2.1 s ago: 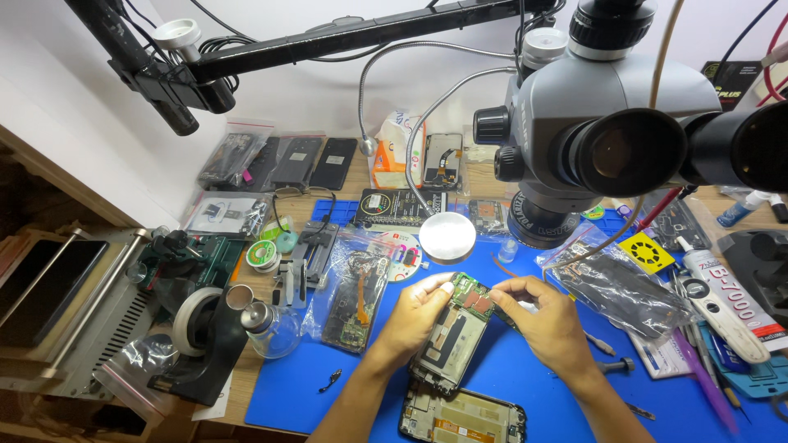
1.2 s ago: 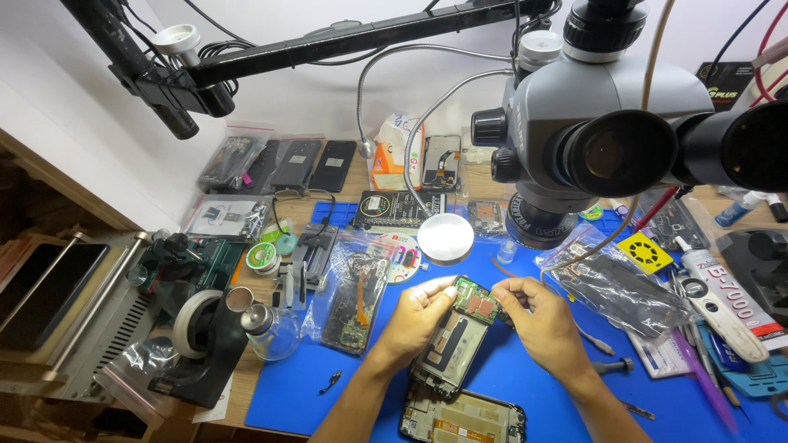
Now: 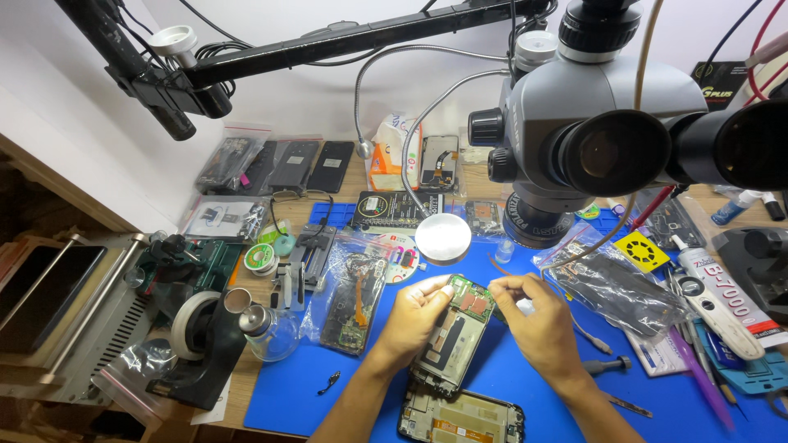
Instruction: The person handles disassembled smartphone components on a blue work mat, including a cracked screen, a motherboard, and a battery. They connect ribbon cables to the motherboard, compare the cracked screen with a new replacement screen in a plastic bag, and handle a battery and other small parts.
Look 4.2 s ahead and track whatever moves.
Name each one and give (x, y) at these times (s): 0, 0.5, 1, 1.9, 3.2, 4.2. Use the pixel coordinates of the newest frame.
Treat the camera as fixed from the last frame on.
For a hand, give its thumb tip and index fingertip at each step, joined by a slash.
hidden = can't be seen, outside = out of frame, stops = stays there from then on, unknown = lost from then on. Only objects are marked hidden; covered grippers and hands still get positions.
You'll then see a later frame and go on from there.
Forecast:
opened phone frame with green motherboard: (456, 335) (461, 318) (466, 317) (466, 317) (455, 309) (448, 307)
left hand: (453, 290)/(465, 280) (428, 275)/(440, 264) (448, 286)/(448, 267) (445, 285)/(449, 269) (445, 288)/(429, 251) (439, 282)/(443, 268)
right hand: (496, 291)/(494, 290) (472, 311)/(464, 292) (488, 297)/(472, 295) (495, 291)/(473, 295) (480, 307)/(473, 298) (473, 313)/(468, 304)

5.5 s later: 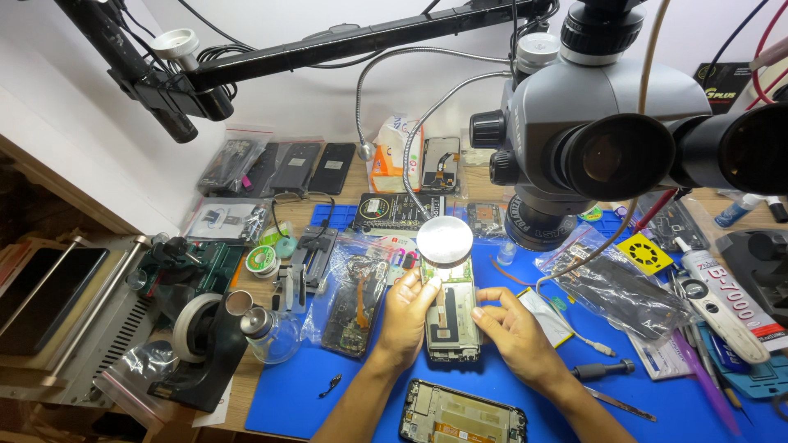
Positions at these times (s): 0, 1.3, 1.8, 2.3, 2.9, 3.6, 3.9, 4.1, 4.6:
opened phone frame with green motherboard: (451, 310) (449, 293) (456, 298) (467, 299) (454, 324) (448, 332) (444, 332) (443, 333) (449, 329)
black phone in clear zip bag: (616, 290) (616, 290) (616, 290) (616, 290) (616, 290) (616, 290) (616, 290) (616, 290) (601, 268)
left hand: (439, 279)/(445, 268) (434, 288)/(432, 252) (462, 304)/(438, 253) (469, 313)/(467, 289) (408, 352)/(419, 335) (432, 394)/(435, 368) (410, 369)/(417, 351) (405, 367)/(412, 349) (398, 364)/(400, 341)
right hand: (475, 313)/(469, 302) (481, 308)/(470, 289) (481, 303)/(482, 297) (493, 297)/(488, 289) (481, 307)/(471, 306) (482, 314)/(470, 312) (481, 317)/(478, 315) (478, 325)/(477, 311) (609, 311)/(615, 282)

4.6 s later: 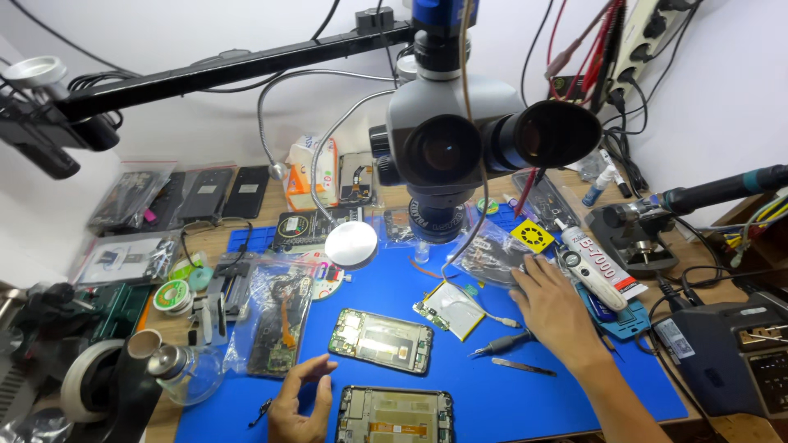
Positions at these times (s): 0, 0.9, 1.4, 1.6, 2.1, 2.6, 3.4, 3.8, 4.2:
black phone in clear zip bag: (499, 256) (517, 300) (473, 339) (429, 355) (399, 353) (410, 353) (323, 380) (303, 379) (314, 384)
flat battery with white and blue label: (548, 316) (548, 316) (548, 316) (548, 316) (548, 316) (548, 316) (548, 316) (538, 292) (557, 292)
left hand: (326, 379)/(327, 355) (327, 386)/(330, 362) (326, 390)/(331, 371) (368, 414)/(374, 372) (363, 409)/(359, 363) (363, 415)/(358, 361) (313, 408)/(355, 364) (273, 392)/(323, 350) (279, 383)/(344, 365)
right hand: (511, 293)/(513, 267) (552, 316)/(537, 302) (496, 370)/(490, 328) (454, 387)/(444, 346) (427, 365)/(421, 343) (455, 338)/(436, 327) (534, 306)/(543, 292) (540, 309)/(550, 313) (586, 289)/(582, 292)

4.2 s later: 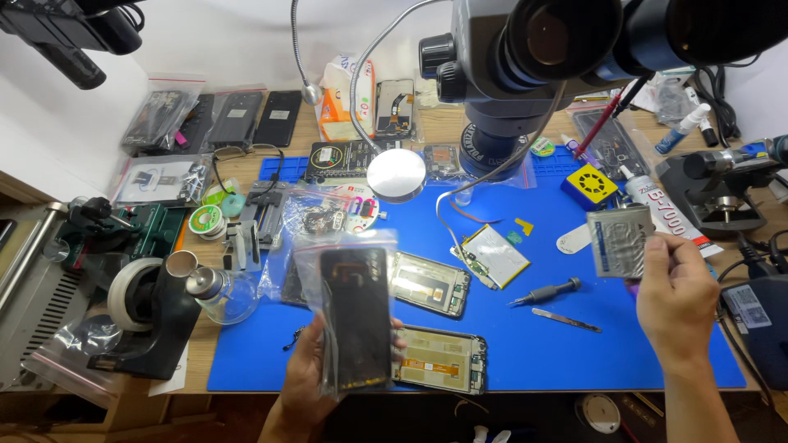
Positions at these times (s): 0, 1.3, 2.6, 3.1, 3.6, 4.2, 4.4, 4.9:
black phone in clear zip bag: (353, 315) (428, 378) (439, 394) (443, 400) (478, 406) (510, 410) (475, 401) (405, 372)
flat battery with white and blue label: (622, 242) (525, 282) (516, 308) (508, 323) (541, 368) hidden hidden hidden
left hand: (317, 310)/(382, 299) (393, 367)/(440, 367) (408, 371)/(451, 394) (415, 382)/(461, 385) unknown
right hand: (657, 242)/(648, 245) (537, 307)/(569, 247) (526, 315)/(526, 268) (515, 320)/(510, 282) (562, 350)/(557, 342) (540, 374)/(530, 359) (515, 342)/(506, 344) (448, 291)/(436, 278)

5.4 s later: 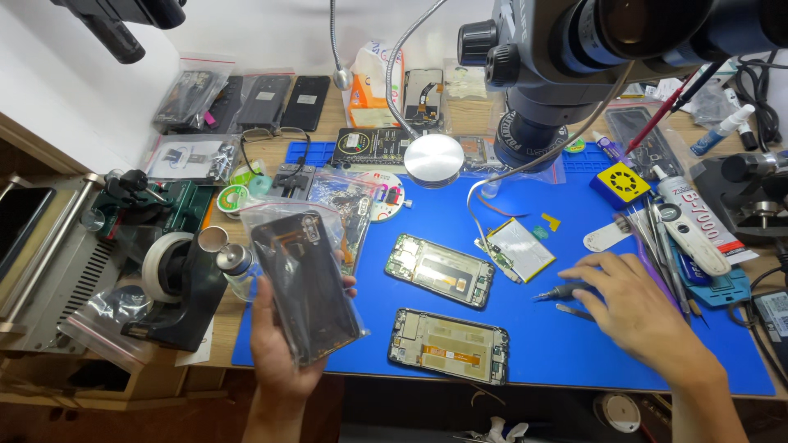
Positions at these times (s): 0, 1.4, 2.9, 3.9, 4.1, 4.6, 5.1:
black phone in clear zip bag: (304, 283) (326, 282) stops
small green charging board: (497, 260) (515, 240) (484, 265) (480, 281) stops
gray precision screwdriver: (563, 293) (608, 262) stops
left hand: (260, 277)/(320, 247) (294, 285)/(342, 258) stops
right hand: (575, 290)/(560, 279) (516, 242)/(517, 217) (500, 260)/(494, 244) (492, 272)/(485, 262) (503, 272)/(496, 264) (495, 277)/(489, 273) (497, 274)/(491, 266)

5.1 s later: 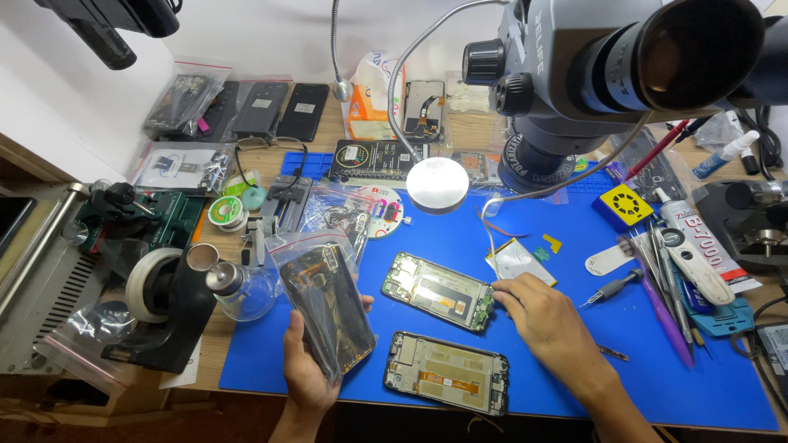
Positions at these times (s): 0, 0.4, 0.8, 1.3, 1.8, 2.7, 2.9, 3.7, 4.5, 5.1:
opened phone frame with green motherboard: (437, 292) (437, 292) (437, 292) (437, 292) (452, 282) (448, 272) (445, 262) stops
small green charging board: (483, 308) (481, 310) (481, 309) (481, 310) (475, 312) (465, 316) (453, 307) (442, 306) stops
right hand: (499, 298)/(492, 289) (495, 298)/(491, 287) (498, 304)/(488, 295) (487, 309)/(485, 280) (453, 318)/(483, 262) (465, 260)/(452, 261) (464, 258)/(448, 251) stops

